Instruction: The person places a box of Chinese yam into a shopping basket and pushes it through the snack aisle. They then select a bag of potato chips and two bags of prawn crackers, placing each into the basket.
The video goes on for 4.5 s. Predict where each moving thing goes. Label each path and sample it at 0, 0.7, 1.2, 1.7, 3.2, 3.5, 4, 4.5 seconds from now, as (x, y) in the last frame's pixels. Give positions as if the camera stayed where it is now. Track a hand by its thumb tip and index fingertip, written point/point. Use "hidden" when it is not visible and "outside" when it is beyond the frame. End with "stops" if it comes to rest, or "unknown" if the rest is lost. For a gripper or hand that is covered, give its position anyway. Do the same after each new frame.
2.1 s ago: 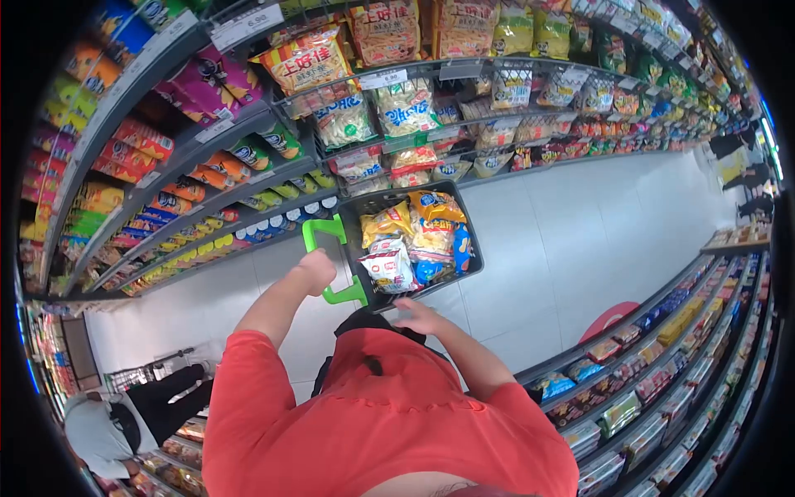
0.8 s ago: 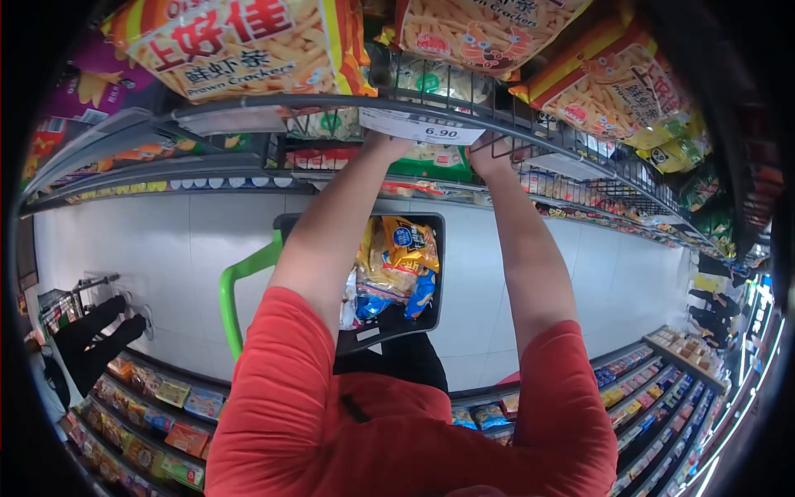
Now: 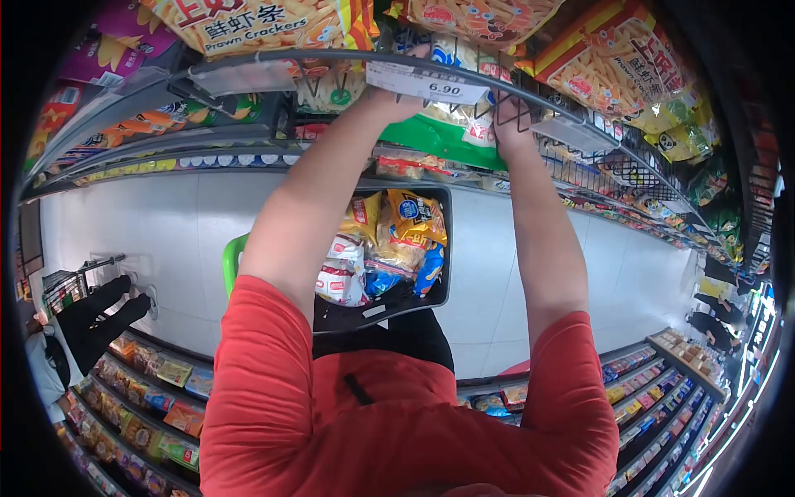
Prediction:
black wheeled shopping basket with green handle: (376, 257) (376, 257) (376, 257) (366, 268) (351, 276) (355, 271) (367, 270) (426, 269)
green and white snack bag with blue lettering: (447, 114) (387, 282) (377, 261) (387, 274) stops
left hand: (432, 84)/(431, 52) (370, 301)/(359, 284) (366, 329)/(362, 303) (257, 331)/(252, 301) (248, 309)/(243, 280) (258, 301)/(252, 275) (282, 302)/(273, 270) (357, 295)/(338, 273)
right hand: (494, 88)/(492, 82) (399, 294)/(404, 295) (396, 285)/(417, 273) (387, 325)/(412, 314) (232, 328)/(250, 313) (240, 317)/(258, 309) (253, 308)/(267, 303) (317, 311)/(331, 308)

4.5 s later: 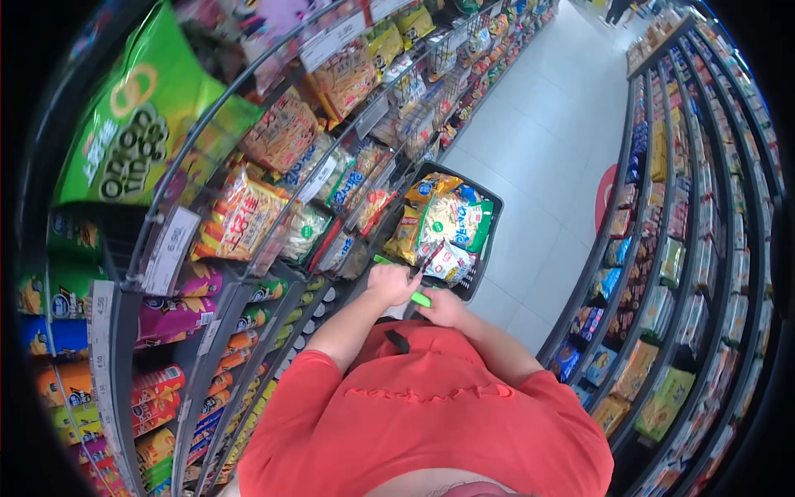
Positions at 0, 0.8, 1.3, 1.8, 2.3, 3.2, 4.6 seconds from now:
black wheeled shopping basket with green handle: (441, 234) (483, 185) (502, 142) (519, 123) (543, 105) (556, 78) (572, 49)
left hand: (420, 276)/(403, 282) (456, 208)/(438, 212) (495, 161)/(472, 161) (501, 141)/(496, 136) (530, 114)/(524, 113) (550, 81)/(544, 81) (573, 52)/(568, 53)
right hand: (418, 309)/(423, 302) (452, 236)/(455, 233) (486, 184)/(487, 181) (510, 152)/(514, 152) (542, 122)/(544, 124) (557, 89)/(561, 93) (579, 58)/(580, 61)

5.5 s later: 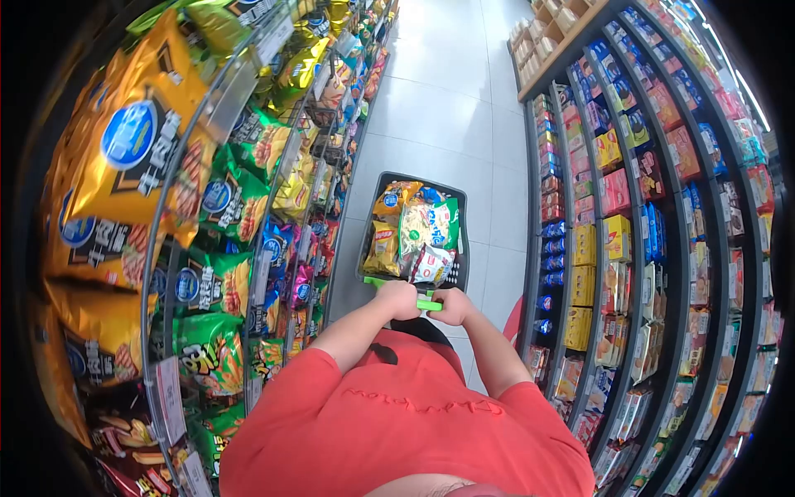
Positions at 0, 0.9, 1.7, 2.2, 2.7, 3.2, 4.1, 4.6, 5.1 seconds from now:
black wheeled shopping basket with green handle: (414, 236) (438, 136) (431, 86) (441, 63) (447, 45) (439, 27) (438, 11) (439, 7) (434, 7)
left hand: (414, 311)/(404, 305) (429, 188)/(416, 188) (427, 122)/(419, 123) (432, 92)/(423, 93) (442, 69)/(433, 67) (442, 45)/(433, 46) (438, 26)/(432, 24) (439, 18)/(432, 19) (438, 16)/(432, 19)
right hand: (430, 314)/(435, 306) (441, 191)/(444, 187) (440, 126)/(443, 126) (443, 94)/(446, 96) (451, 69)/(454, 71) (448, 49)/(450, 51) (445, 26)/(446, 31) stops

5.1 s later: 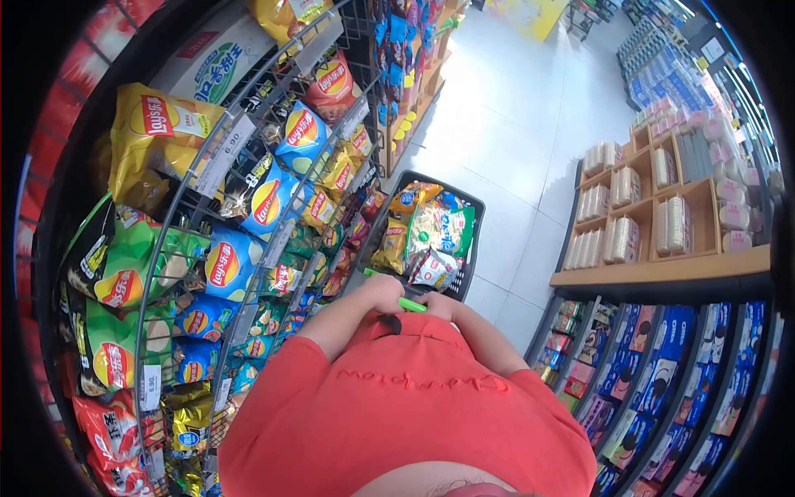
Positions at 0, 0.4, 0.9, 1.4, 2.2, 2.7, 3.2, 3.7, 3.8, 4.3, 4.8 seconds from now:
black wheeled shopping basket with green handle: (425, 239) (424, 235) (426, 236) (426, 236) (423, 234) (412, 236) (409, 236) (408, 233) (410, 235) (422, 238) (440, 246)

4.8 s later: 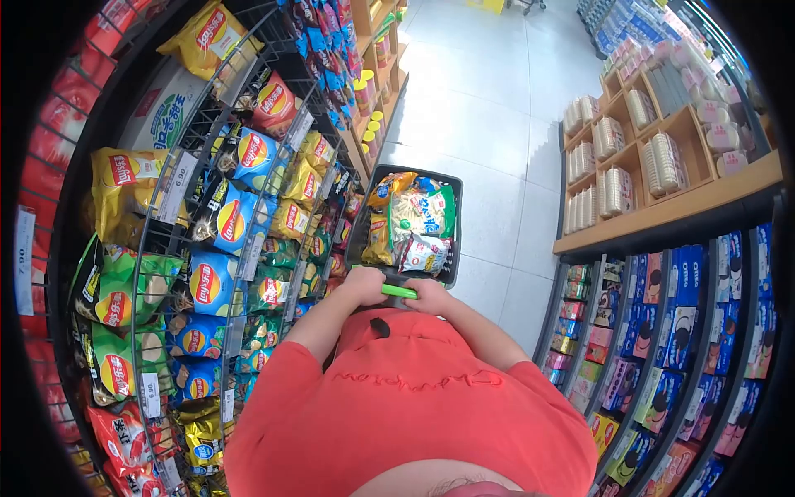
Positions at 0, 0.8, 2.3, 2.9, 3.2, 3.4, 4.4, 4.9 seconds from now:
black wheeled shopping basket with green handle: (409, 230) (406, 238) (387, 324) (393, 335) (391, 338) (389, 342) (376, 358) (373, 369)
left hand: (385, 297)/(377, 288) (403, 314)/(392, 308) (363, 416)/(359, 409) (404, 421)/(387, 414) (400, 425)/(379, 421) (400, 433)/(379, 428) (345, 442)/(340, 433) (352, 460)/(345, 449)
right hand: (404, 302)/(404, 291) (411, 316)/(412, 307) (414, 390)/(417, 389) (490, 413)/(493, 414) (476, 409)/(479, 409) (470, 410)/(472, 408) (358, 450)/(369, 443) (358, 459)/(367, 453)

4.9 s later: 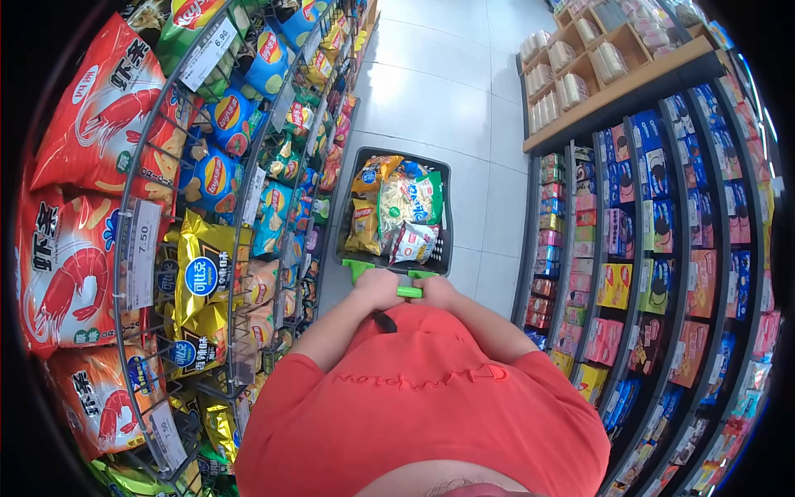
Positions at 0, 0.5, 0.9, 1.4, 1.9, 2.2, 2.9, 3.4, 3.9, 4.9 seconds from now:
black wheeled shopping basket with green handle: (396, 214) (396, 214) (400, 216) (399, 226) (391, 232) stops
yellow Copico potato chip bag: (207, 271) (207, 271) (207, 271) (207, 271) (207, 271) (201, 273) (229, 271) (315, 326) (343, 323) (333, 330)
left hand: (404, 298)/(391, 290) (405, 299)/(391, 292) (405, 302)/(391, 293) (418, 333)/(400, 305) (291, 354)/(257, 347) (225, 316)/(191, 316) (249, 328)/(198, 330) (310, 354)/(288, 340) (337, 339)/(322, 323) (310, 343)/(329, 327)
right hand: (409, 301)/(416, 294) (411, 305)/(415, 296) (414, 305)/(415, 295) (421, 310)/(423, 300) (390, 290)/(386, 279) (241, 273)/(241, 247) (233, 284)/(211, 255) (341, 341)/(323, 302) (357, 341)/(350, 319) (362, 333)/(344, 323)

